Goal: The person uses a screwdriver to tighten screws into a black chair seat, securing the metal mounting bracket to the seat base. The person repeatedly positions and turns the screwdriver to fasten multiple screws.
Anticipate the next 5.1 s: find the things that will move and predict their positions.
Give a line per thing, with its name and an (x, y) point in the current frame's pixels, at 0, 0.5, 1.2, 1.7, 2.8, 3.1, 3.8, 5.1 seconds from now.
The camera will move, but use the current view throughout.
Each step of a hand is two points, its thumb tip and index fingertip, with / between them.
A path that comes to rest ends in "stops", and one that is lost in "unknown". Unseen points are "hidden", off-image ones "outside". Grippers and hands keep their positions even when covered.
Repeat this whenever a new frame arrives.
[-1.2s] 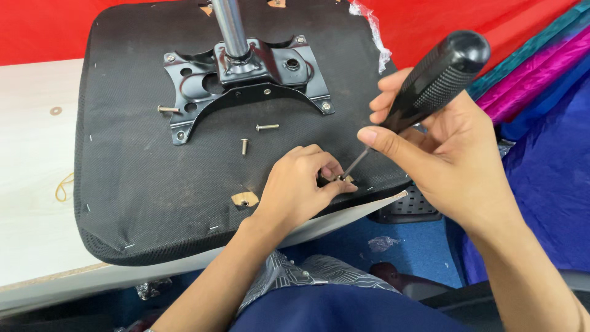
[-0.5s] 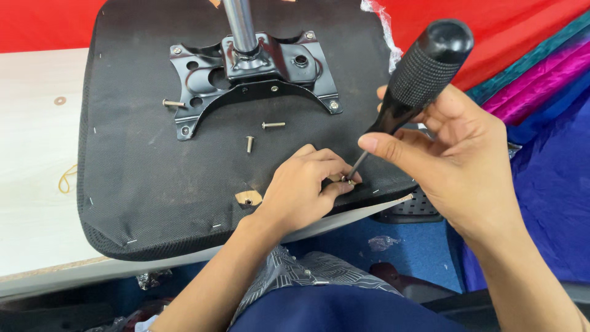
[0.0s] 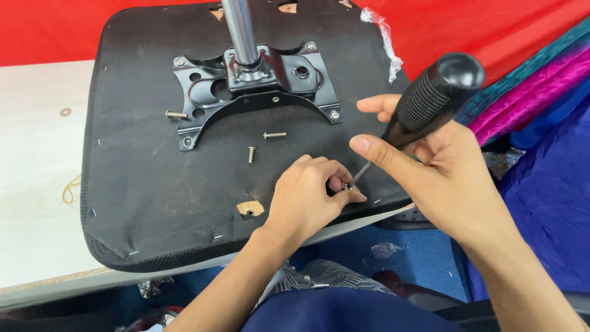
black-handled screwdriver: (418, 113) (429, 101) (435, 116) (420, 106) (386, 101) (412, 97) (405, 117) (415, 102)
left hand: (360, 199)/(345, 187) (361, 197)/(340, 185) (358, 195)/(338, 188) (349, 195)/(351, 180) (348, 199)/(352, 179) (352, 194)/(356, 186) (361, 208)/(344, 194) (355, 198)/(349, 191)
right hand: (365, 151)/(366, 116) (389, 136)/(402, 94) (372, 148)/(392, 88) (379, 147)/(406, 83) (365, 144)/(385, 88) (377, 141)/(394, 82) (376, 155)/(384, 102) (380, 146)/(388, 99)

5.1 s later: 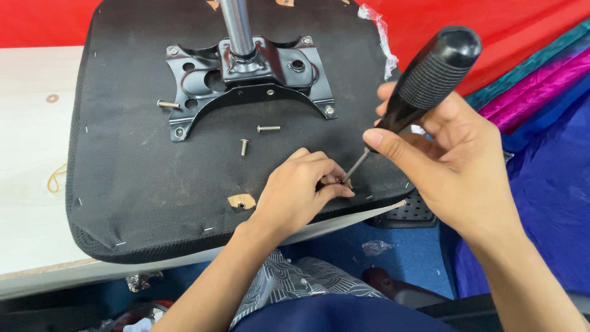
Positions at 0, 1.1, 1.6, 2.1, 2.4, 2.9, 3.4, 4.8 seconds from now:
black-handled screwdriver: (412, 97) (412, 92) (395, 101) (379, 110) (415, 122) (415, 120) (421, 131) (414, 116)
left hand: (348, 193)/(343, 186) (350, 197)/(344, 174) (343, 191)/(353, 183) (340, 194)/(338, 183) (348, 194)/(340, 185) (345, 195)/(335, 182) (336, 186)/(338, 171) (336, 192)/(346, 177)
right hand: (375, 140)/(385, 93) (373, 140)/(383, 90) (379, 144)/(377, 87) (367, 149)/(370, 104) (362, 144)/(385, 98) (372, 156)/(406, 84) (377, 149)/(392, 112) (373, 145)/(392, 112)

